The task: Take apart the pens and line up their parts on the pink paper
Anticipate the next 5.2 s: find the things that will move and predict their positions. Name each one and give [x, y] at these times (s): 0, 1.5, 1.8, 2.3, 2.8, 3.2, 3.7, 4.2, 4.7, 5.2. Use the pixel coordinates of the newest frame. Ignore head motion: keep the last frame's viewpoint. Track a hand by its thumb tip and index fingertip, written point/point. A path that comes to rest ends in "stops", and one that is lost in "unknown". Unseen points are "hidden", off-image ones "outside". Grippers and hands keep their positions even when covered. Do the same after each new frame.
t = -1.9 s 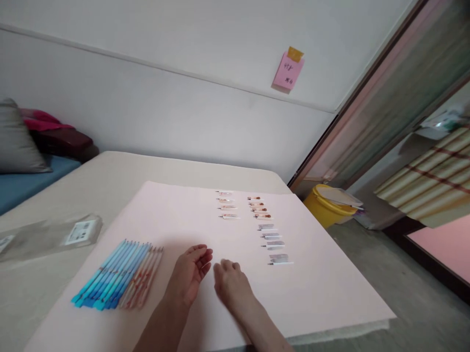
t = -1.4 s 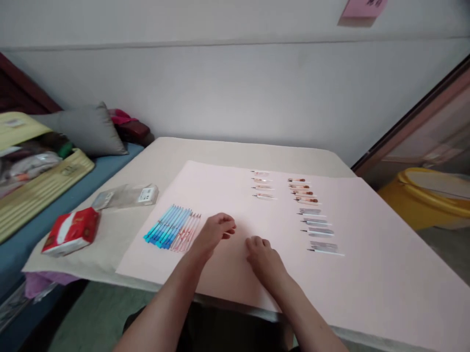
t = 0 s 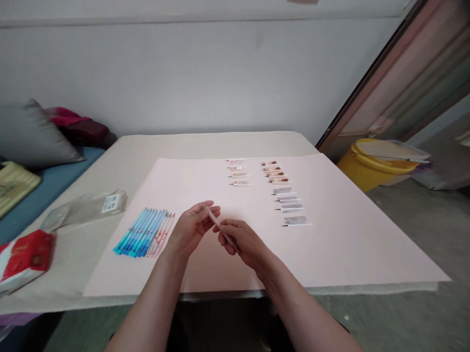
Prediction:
translucent pink pen grip section: hidden hidden hidden hidden hidden hidden hidden [197, 209] [214, 221] [219, 227]
left hand: [209, 209]/[211, 204] [213, 210]/[209, 203] [213, 211]/[208, 203] [211, 209]/[208, 203] [210, 208]/[208, 205] [210, 209]/[210, 206] [209, 207]/[207, 212] [196, 204]/[196, 207] [212, 210]/[212, 215] [223, 217]/[221, 220]
right hand: [220, 225]/[216, 231] [225, 223]/[224, 233] [224, 224]/[222, 233] [225, 224]/[222, 232] [225, 225]/[221, 232] [226, 225]/[221, 232] [226, 228]/[221, 235] [228, 229]/[217, 226] [234, 224]/[223, 219] [232, 227]/[221, 225]

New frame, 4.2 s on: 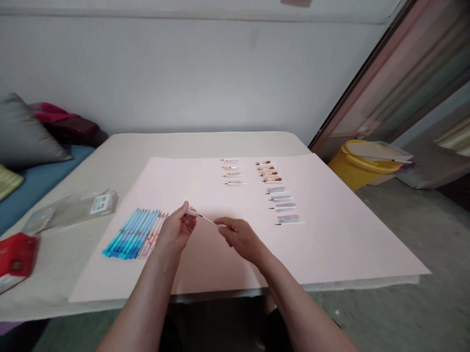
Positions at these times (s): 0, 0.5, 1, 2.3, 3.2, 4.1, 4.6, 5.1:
pink pen: [216, 224] [221, 221] [220, 224] [226, 228] [222, 224] [220, 216] [225, 206] [230, 190]
translucent pink pen grip section: [191, 209] [208, 221] [213, 227] hidden hidden hidden hidden hidden
left hand: [189, 203]/[190, 207] [206, 210]/[206, 214] [217, 217]/[215, 220] [227, 224]/[225, 226] [222, 221]/[218, 222] [220, 212]/[218, 215] [214, 212]/[211, 212] [212, 211]/[209, 209]
right hand: [221, 229]/[211, 225] [227, 224]/[217, 219] [226, 226]/[215, 224] [228, 230]/[221, 228] [225, 230]/[220, 225] [224, 223]/[218, 213] [229, 209]/[227, 204] [231, 192]/[231, 190]

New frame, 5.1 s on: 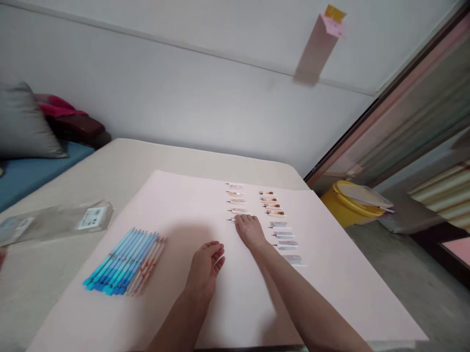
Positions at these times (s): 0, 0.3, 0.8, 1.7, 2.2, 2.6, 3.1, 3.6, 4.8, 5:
left hand: [221, 246]/[217, 243] [221, 246]/[219, 243] [220, 246]/[218, 243] [221, 246]/[219, 243] [219, 244]/[217, 242] [223, 258]/[223, 248] [219, 275]/[214, 253] unknown
right hand: [237, 222]/[236, 219] [239, 226]/[236, 217] [248, 242]/[245, 239] [234, 224]/[231, 220] [235, 248]/[232, 237] [229, 272]/[231, 254] [229, 276]/[231, 257] [231, 279]/[233, 260] [229, 280]/[228, 267] [224, 274]/[221, 261]

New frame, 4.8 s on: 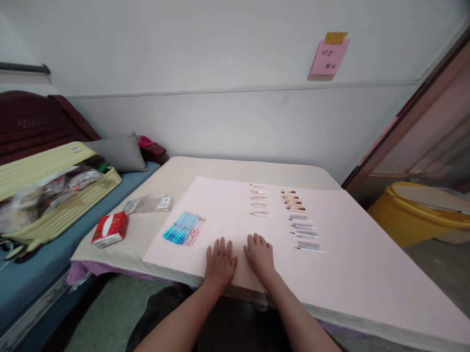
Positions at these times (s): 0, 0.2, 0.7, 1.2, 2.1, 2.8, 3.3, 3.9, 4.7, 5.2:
pink pen: [198, 232] [198, 232] [198, 232] [198, 232] [201, 227] [237, 231] stops
right hand: [247, 245]/[248, 238] [243, 236]/[241, 231] [250, 231]/[247, 227] [243, 233]/[241, 226] [243, 236]/[241, 232] [240, 229]/[236, 233] [238, 231]/[238, 240] stops

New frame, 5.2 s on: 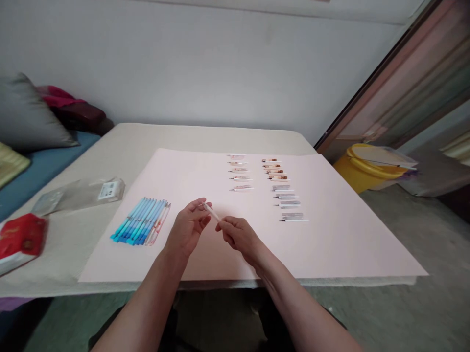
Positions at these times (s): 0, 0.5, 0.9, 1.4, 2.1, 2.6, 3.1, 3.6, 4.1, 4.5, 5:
pink pen: [218, 219] [218, 219] [218, 220] [218, 221] [220, 222] [228, 215] [221, 215] [228, 212] [227, 214] [221, 214] [218, 215]
translucent pink pen grip section: hidden hidden hidden hidden [187, 200] [187, 204] [184, 207] [197, 210] [190, 208] [192, 213] [193, 213]
left hand: [208, 210]/[205, 200] [206, 208]/[204, 200] [208, 209]/[204, 200] [207, 207]/[205, 200] [190, 201]/[187, 198] [185, 201]/[184, 201] [183, 203]/[182, 203] [200, 204]/[198, 205] [191, 203]/[192, 205] [197, 206]/[196, 206] [198, 205]/[196, 207]
right hand: [221, 223]/[218, 231] [222, 223]/[219, 231] [221, 223]/[219, 231] [221, 224]/[218, 232] [225, 224]/[215, 222] [232, 217]/[224, 213] [224, 215]/[221, 218] [230, 212]/[229, 215] [231, 216]/[227, 217] [227, 217]/[222, 217] [223, 216]/[219, 217]

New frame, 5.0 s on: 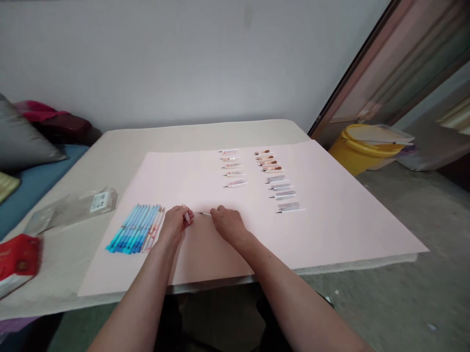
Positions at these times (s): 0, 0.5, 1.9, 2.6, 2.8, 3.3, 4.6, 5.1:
translucent pink pen grip section: [187, 216] [187, 217] [184, 211] [190, 212] [193, 213] [195, 215] [208, 213] [211, 221]
left hand: [191, 207]/[190, 209] [190, 208]/[190, 209] [181, 209]/[180, 207] [186, 208]/[185, 208] [190, 210]/[189, 210] [192, 212]/[192, 210] [206, 212]/[206, 209] [216, 217]/[214, 215]

